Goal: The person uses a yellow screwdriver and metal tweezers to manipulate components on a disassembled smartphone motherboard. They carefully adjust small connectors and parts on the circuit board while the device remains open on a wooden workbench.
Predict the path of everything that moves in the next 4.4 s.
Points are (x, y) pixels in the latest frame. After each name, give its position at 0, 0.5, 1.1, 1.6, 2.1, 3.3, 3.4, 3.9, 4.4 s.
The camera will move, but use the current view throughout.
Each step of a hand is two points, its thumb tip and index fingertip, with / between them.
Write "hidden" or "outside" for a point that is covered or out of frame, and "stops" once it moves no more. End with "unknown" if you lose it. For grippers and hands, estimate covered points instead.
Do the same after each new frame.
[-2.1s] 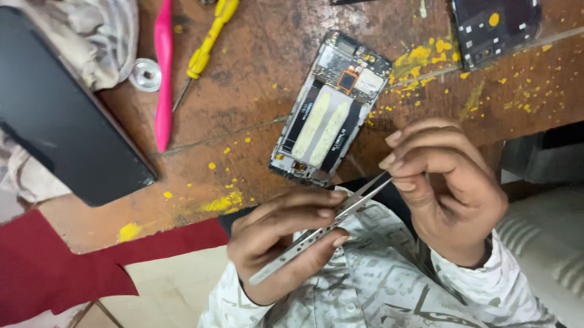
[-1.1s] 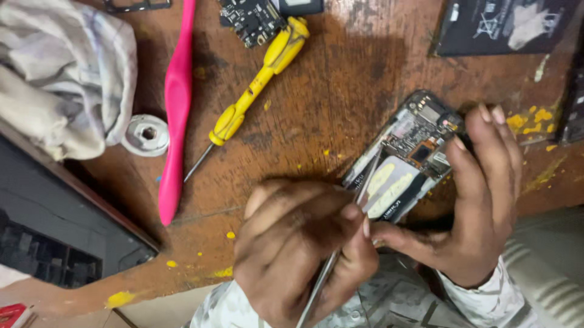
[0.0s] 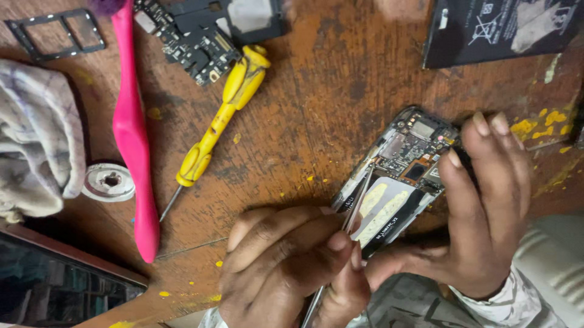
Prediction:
metal tweezers: (339, 251) (345, 251) (341, 253) (346, 263) (366, 269) (400, 256) (399, 253) (407, 254) (404, 253)
opened smartphone with exposed motherboard: (394, 184) (400, 186) (398, 187) (401, 189) (415, 190) (429, 175) (429, 174) (434, 176) (435, 173)
left hand: (362, 243)/(341, 247) (367, 244)/(346, 248) (367, 248)/(342, 250) (369, 252)/(341, 263) (397, 256)/(364, 261) (413, 234)/(390, 247) (410, 232)/(390, 244) (415, 232)/(401, 242) (407, 224)/(396, 241)
right hand: (365, 274)/(449, 152) (364, 274)/(452, 155) (365, 275)/(449, 155) (363, 277)/(452, 157) (375, 277)/(462, 154) (399, 264)/(457, 143) (398, 261)/(456, 141) (400, 260)/(462, 140) (401, 258)/(463, 137)

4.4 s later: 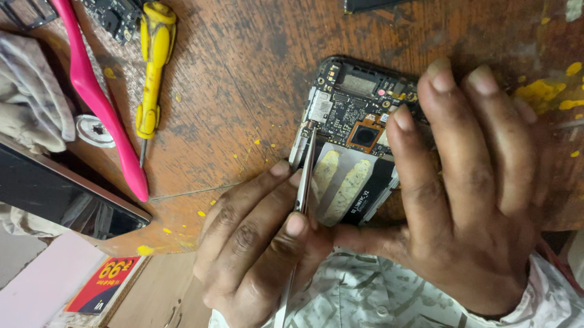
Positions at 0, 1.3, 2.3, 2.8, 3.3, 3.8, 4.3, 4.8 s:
metal tweezers: (296, 228) (257, 205) (218, 246) (244, 265) (263, 245) (259, 246) (264, 244) (266, 247)
opened smartphone with exposed motherboard: (351, 150) (357, 206) (361, 176) (365, 172) (368, 166) (365, 159) stops
left hand: (308, 201)/(288, 215) (322, 184)/(285, 193) (239, 239)/(216, 236) (271, 254)/(245, 251) (286, 225)/(262, 225) (282, 226)/(260, 230) (281, 225)/(265, 229) (284, 233)/(268, 228)
right hand: (331, 238)/(402, 110) (333, 252)/(427, 156) (355, 217)/(430, 133) (360, 214)/(425, 137) (356, 220)/(416, 127) (357, 214)/(410, 124) (357, 210)/(409, 123) (357, 213)/(406, 126)

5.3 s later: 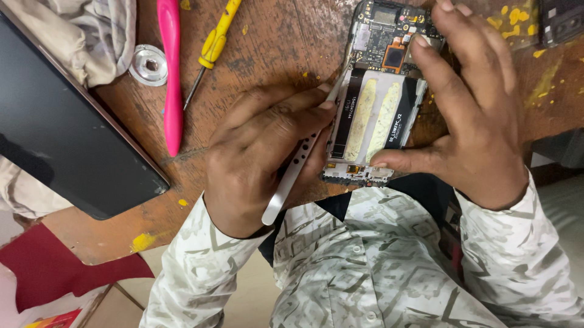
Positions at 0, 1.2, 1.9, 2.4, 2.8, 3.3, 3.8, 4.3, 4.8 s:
metal tweezers: (309, 144) (313, 142) (313, 146) (312, 145) (314, 144) (317, 145) (309, 145) (321, 148) (320, 147)
left hand: (323, 128)/(326, 103) (326, 124)/(333, 97) (328, 128)/(334, 97) (327, 132)/(331, 98) (328, 126)/(334, 99) (330, 129)/(337, 98) (328, 122)/(332, 95) (336, 139)/(340, 99) (333, 135)/(337, 97)

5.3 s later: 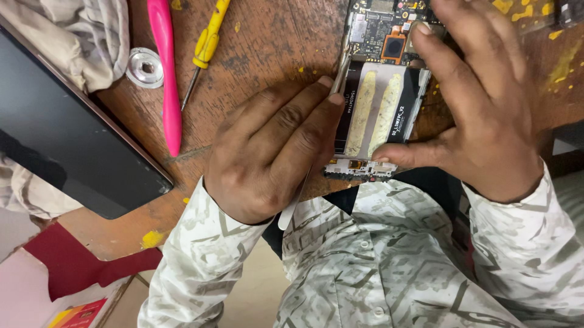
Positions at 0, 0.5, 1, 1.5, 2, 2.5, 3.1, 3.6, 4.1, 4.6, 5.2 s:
metal tweezers: (317, 140) (315, 140) (315, 139) (315, 140) (313, 144) (318, 142) (317, 142) (334, 124) (334, 114) (340, 109) (334, 120)
left hand: (334, 125)/(334, 90) (325, 119)/(332, 90) (329, 130)/(335, 88) (330, 135)/(334, 89) (332, 126)/(331, 91) (328, 119)/(332, 91) (326, 119)/(332, 88) (328, 141)/(338, 89) (326, 139)/(340, 89) (327, 134)/(341, 91) (327, 129)/(342, 92)

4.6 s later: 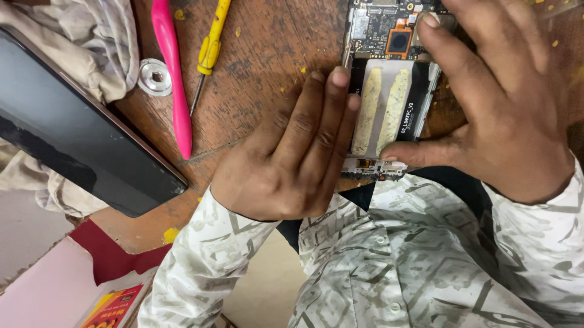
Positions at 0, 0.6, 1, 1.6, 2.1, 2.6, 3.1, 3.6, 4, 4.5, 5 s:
metal tweezers: (343, 105) (338, 115) (338, 117) (339, 121) (335, 126) (335, 128) (338, 128) (338, 129) (339, 134) (332, 154) (346, 147)
opened smartphone with exposed motherboard: (388, 85) (392, 82) (391, 82) (390, 80) (389, 80) (388, 80) (388, 79) (389, 78) (391, 79) (389, 70) (386, 63)
left hand: (331, 130)/(343, 86) (331, 125)/(345, 87) (335, 123)/(346, 83) (327, 130)/(345, 89) (328, 126)/(339, 90) (332, 125)/(341, 89) (336, 133)/(348, 91) (339, 129)/(346, 91) (332, 132)/(339, 93) (339, 143)/(359, 115) (356, 128)/(374, 106)
right hand: (391, 155)/(429, 27) (394, 155)/(428, 28) (396, 156)/(426, 29) (392, 154)/(431, 26) (395, 155)/(426, 24) (398, 155)/(426, 24) (389, 152)/(433, 25) (392, 151)/(436, 25) (396, 151)/(437, 25) (401, 150)/(461, 27) (394, 146)/(461, 11)

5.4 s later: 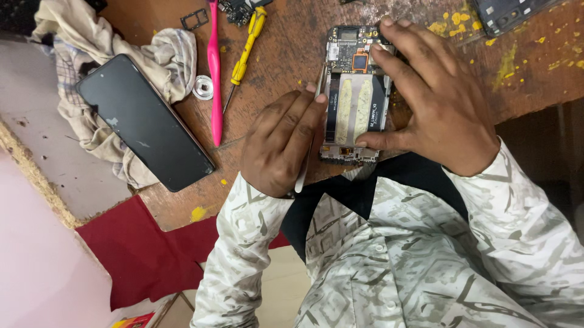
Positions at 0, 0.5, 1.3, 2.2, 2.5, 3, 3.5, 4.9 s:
metal tweezers: (311, 126) (310, 122) (307, 123) (315, 126) (292, 126) (283, 122) (305, 120) (302, 118)
left hand: (317, 118)/(319, 93) (314, 116)/(317, 88) (316, 112)/(313, 89) (328, 133)/(321, 92) (300, 113)/(289, 91) (298, 103)/(280, 96) (312, 108)/(298, 95) (309, 110)/(297, 95)
right hand: (357, 147)/(377, 51) (357, 148)/(377, 52) (358, 148)/(378, 50) (365, 141)/(377, 56) (368, 136)/(388, 56) (368, 139)/(385, 60) (367, 135)/(368, 73) (362, 136)/(366, 80)

